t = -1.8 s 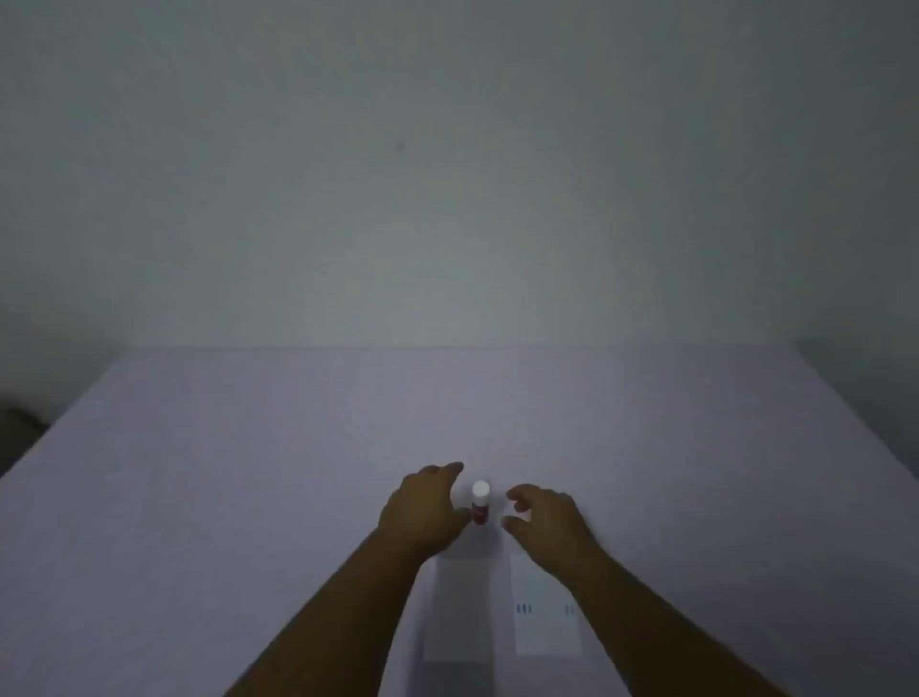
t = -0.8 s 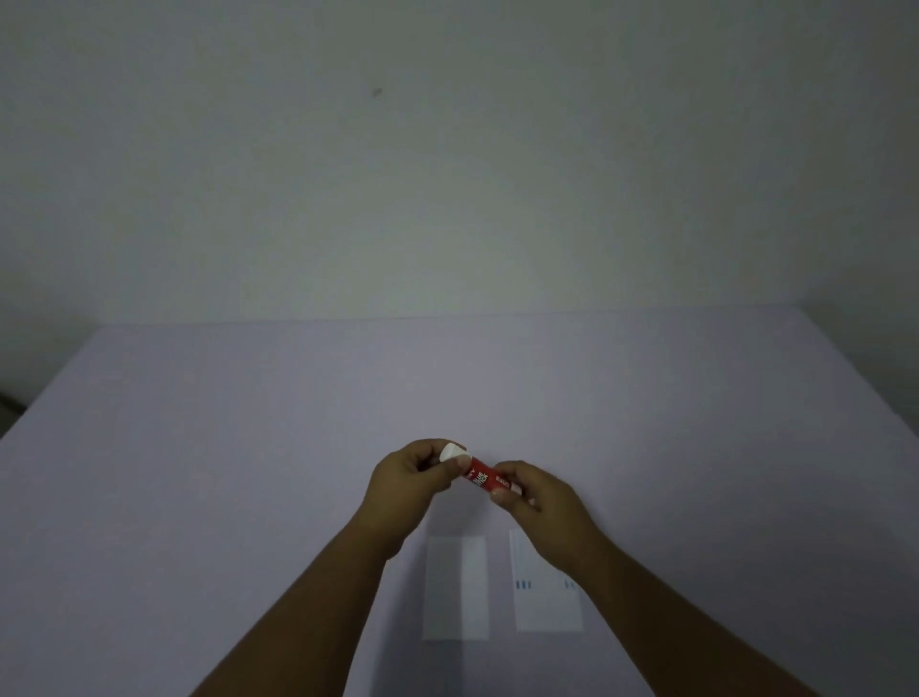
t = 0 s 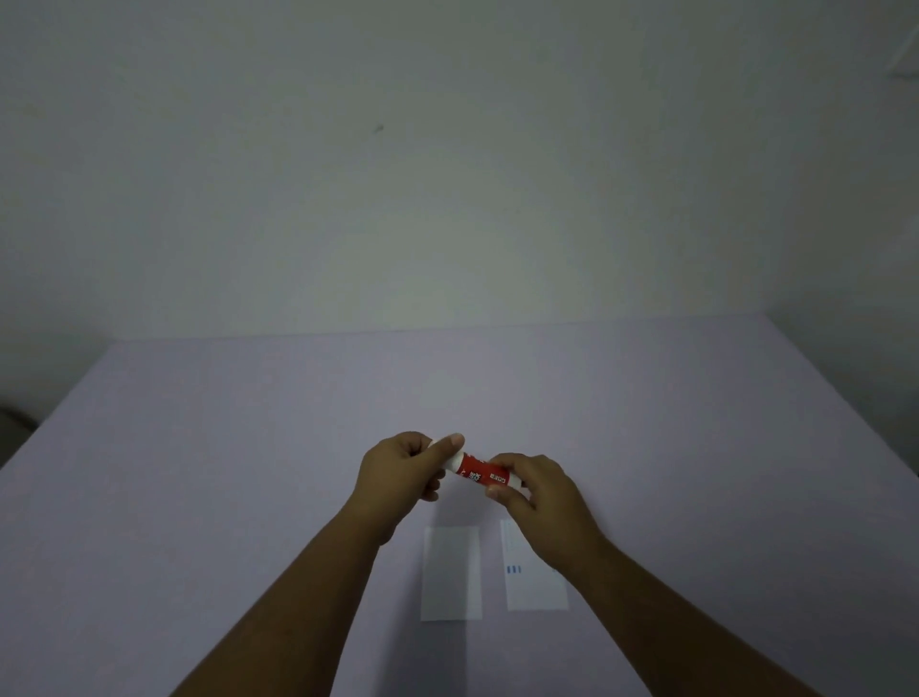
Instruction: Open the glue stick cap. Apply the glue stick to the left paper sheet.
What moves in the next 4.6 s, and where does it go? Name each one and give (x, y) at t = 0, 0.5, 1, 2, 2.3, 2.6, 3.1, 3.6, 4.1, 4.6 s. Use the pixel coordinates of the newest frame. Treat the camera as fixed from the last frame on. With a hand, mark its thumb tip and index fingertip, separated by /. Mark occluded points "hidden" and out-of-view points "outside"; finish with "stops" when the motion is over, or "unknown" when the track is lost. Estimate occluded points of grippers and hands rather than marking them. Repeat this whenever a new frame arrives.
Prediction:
red and white glue stick: (485, 471) (493, 461) (520, 450) (505, 445) (499, 452) (497, 463) (499, 464) (500, 469) (494, 467) (488, 479)
white glue stick cap: hidden hidden (440, 474) hidden hidden (462, 494) stops
left hand: (455, 435)/(446, 463) (453, 420)/(450, 454) (443, 475)/(442, 471) (496, 444)/(496, 426) (494, 434)/(497, 428) (492, 441)/(497, 432) (489, 441)/(496, 432) (491, 442)/(497, 435) (484, 445)/(490, 435) (480, 457)/(488, 447)
right hand: (490, 482)/(486, 460) (500, 476)/(503, 453) (520, 469)/(522, 456) (506, 460)/(501, 445) (498, 480)/(501, 453) (515, 486)/(498, 480) (526, 465)/(492, 499) (524, 460)/(495, 513) (519, 466)/(484, 498) (509, 476)/(478, 480)

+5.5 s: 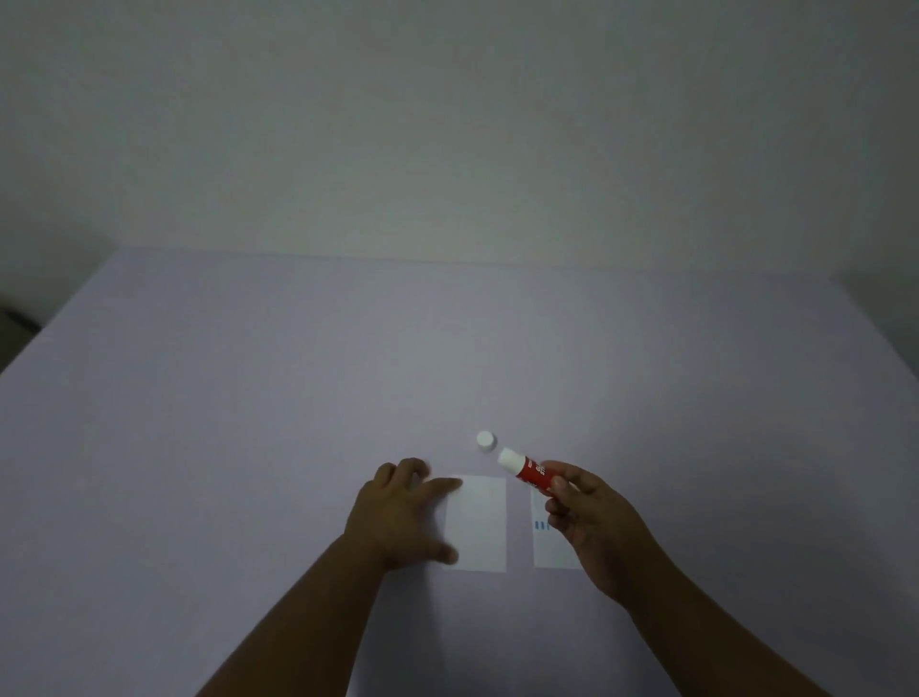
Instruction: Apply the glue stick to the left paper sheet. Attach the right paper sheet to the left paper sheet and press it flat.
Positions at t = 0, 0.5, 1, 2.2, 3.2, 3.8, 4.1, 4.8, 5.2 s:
red and white glue stick: (534, 473) (501, 498) (479, 508) (508, 513) (520, 522) (526, 545) (543, 473) (538, 413) (519, 428)
right hand: (552, 479)/(540, 468) (512, 495)/(502, 482) (489, 503)/(479, 490) (518, 511)/(510, 497) (531, 519)/(520, 505) (534, 543)/(525, 529) (556, 488)/(545, 474) (517, 433)/(528, 417) (511, 442)/(520, 431)

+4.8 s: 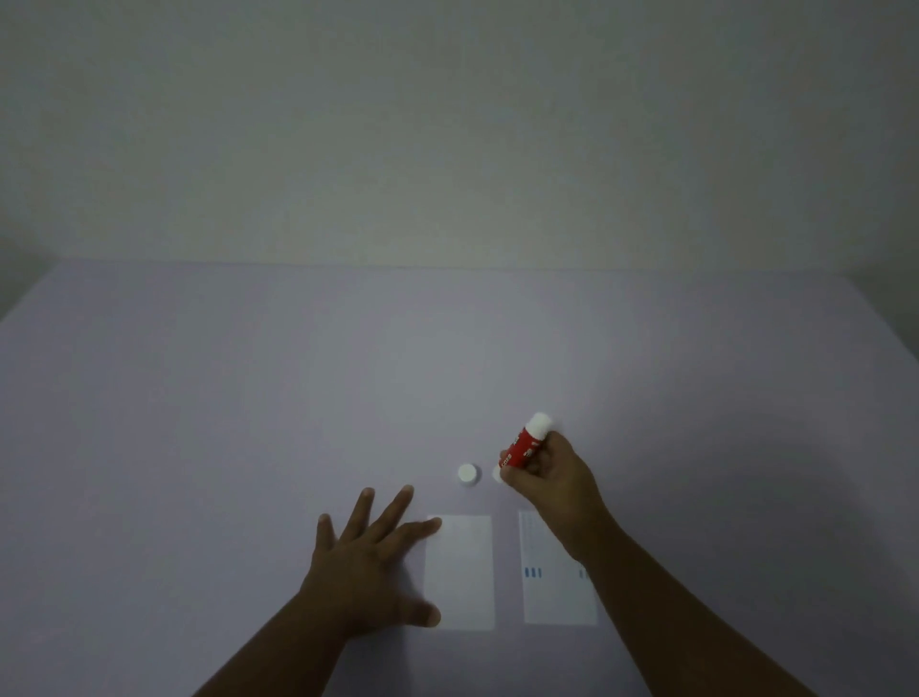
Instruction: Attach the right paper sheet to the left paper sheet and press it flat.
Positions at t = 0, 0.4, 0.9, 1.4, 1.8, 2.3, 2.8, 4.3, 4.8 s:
red and white glue stick: (524, 447) (505, 462) stops
left hand: (436, 617)/(431, 510) (434, 617)/(430, 512) (435, 619)/(430, 512) (436, 617)/(431, 513) (434, 616)/(430, 513) (436, 612)/(431, 510) (442, 601)/(423, 509) (430, 605)/(433, 609) (438, 605)/(434, 596)
right hand: (502, 470)/(513, 450) (496, 476)/(506, 463) (497, 483)/(505, 467) (501, 484)/(504, 462) (544, 501)/(545, 475) (482, 613)/(483, 618) (512, 679)/(500, 675) (504, 673)/(496, 670) (482, 618)/(478, 615)

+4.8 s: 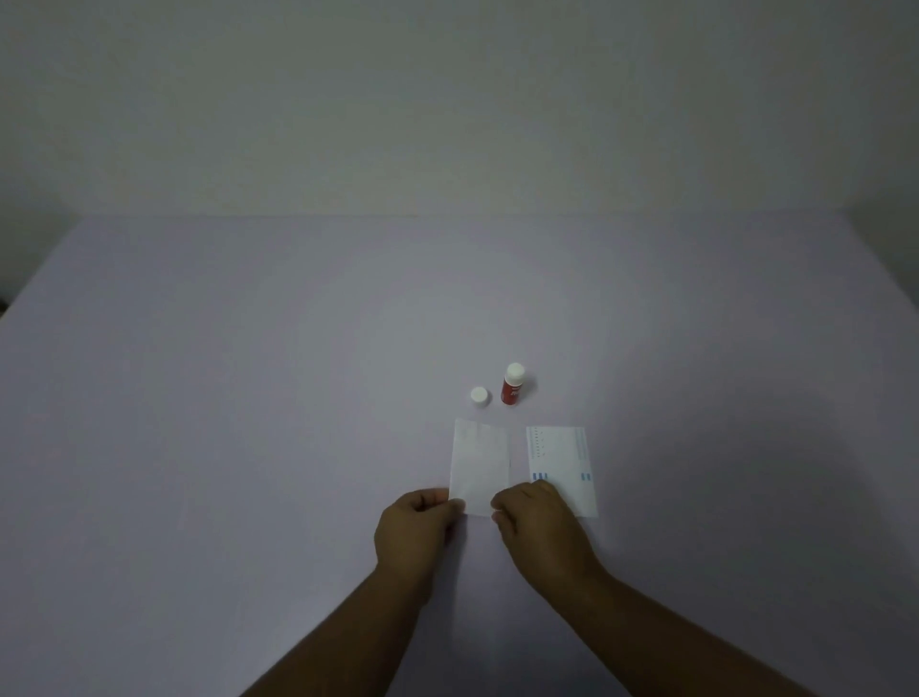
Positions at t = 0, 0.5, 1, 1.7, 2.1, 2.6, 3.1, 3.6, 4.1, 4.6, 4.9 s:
white paper sheet with black characters on one side: (480, 469) (491, 450) (510, 453) (561, 465) stops
left hand: (458, 503)/(453, 497) (477, 501)/(484, 486) (495, 485)/(487, 472) (526, 481)/(532, 492) (534, 476)/(529, 484) (539, 477)/(528, 491) (534, 478)/(522, 492) (535, 479)/(517, 490) (538, 479)/(516, 487) (527, 482)/(522, 464) (528, 479)/(534, 431)
right hand: (496, 513)/(493, 511) (490, 483)/(485, 483) (539, 480)/(537, 483) (594, 487)/(597, 501) (600, 491)/(607, 508) (599, 491)/(617, 508) (598, 493)/(617, 510) (598, 494)/(623, 508) (595, 494)/(615, 508) (594, 493)/(604, 495) (596, 490)/(576, 447)

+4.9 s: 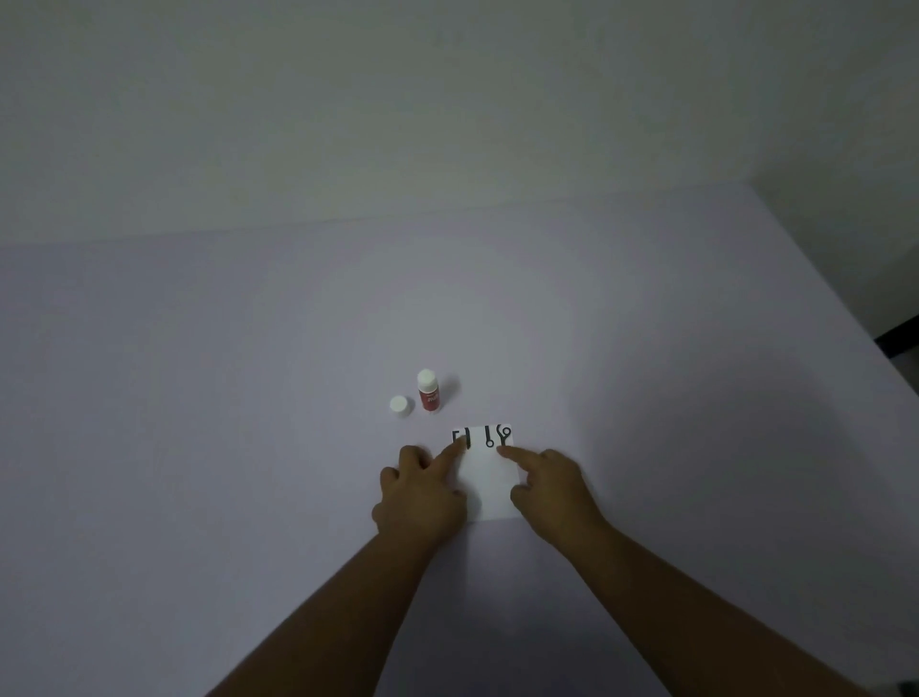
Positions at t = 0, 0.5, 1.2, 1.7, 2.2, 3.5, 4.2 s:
left hand: (454, 485)/(459, 434) (474, 496)/(459, 432) stops
right hand: (521, 488)/(501, 446) (519, 481)/(501, 441) (482, 517)/(485, 472) (495, 494)/(492, 447) (499, 475)/(498, 422) (487, 488)/(484, 435) (495, 532)/(490, 474)

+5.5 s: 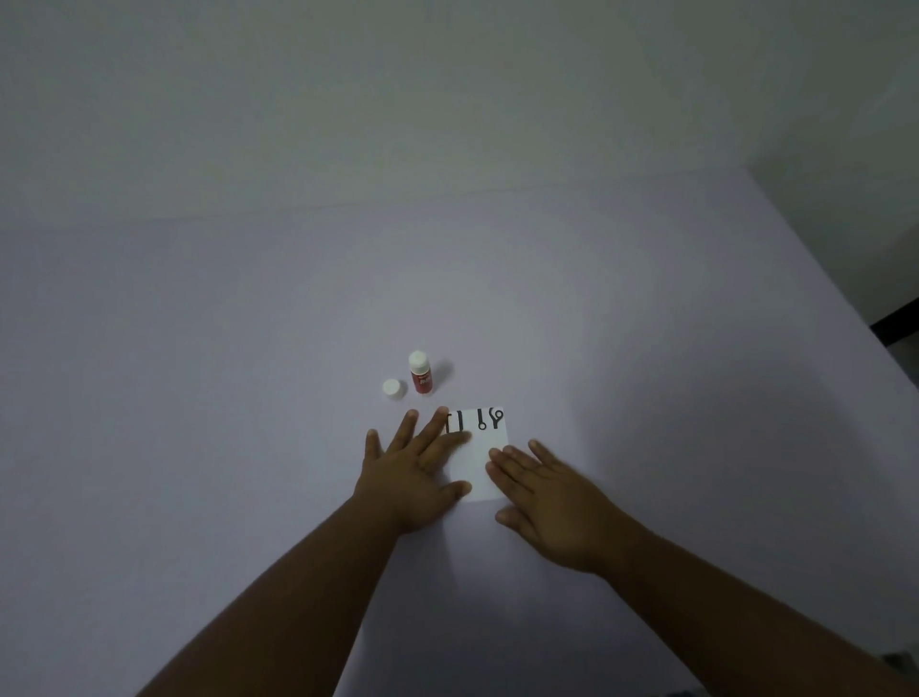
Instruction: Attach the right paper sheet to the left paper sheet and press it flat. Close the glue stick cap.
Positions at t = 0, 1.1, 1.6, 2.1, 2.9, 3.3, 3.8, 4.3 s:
left hand: (467, 478)/(457, 420) (448, 454)/(438, 429) (431, 366)/(401, 338) (431, 354)/(432, 346) (414, 338)/(422, 340) (414, 333)/(422, 332) (416, 327)/(417, 336) (420, 329)/(416, 338)
right hand: (498, 508)/(490, 463) (493, 467)/(482, 451) (474, 407)/(469, 394) (451, 372)/(443, 369) (445, 386)/(436, 388) (443, 379)/(439, 381) (441, 385)/(436, 391) (435, 391)/(444, 389)

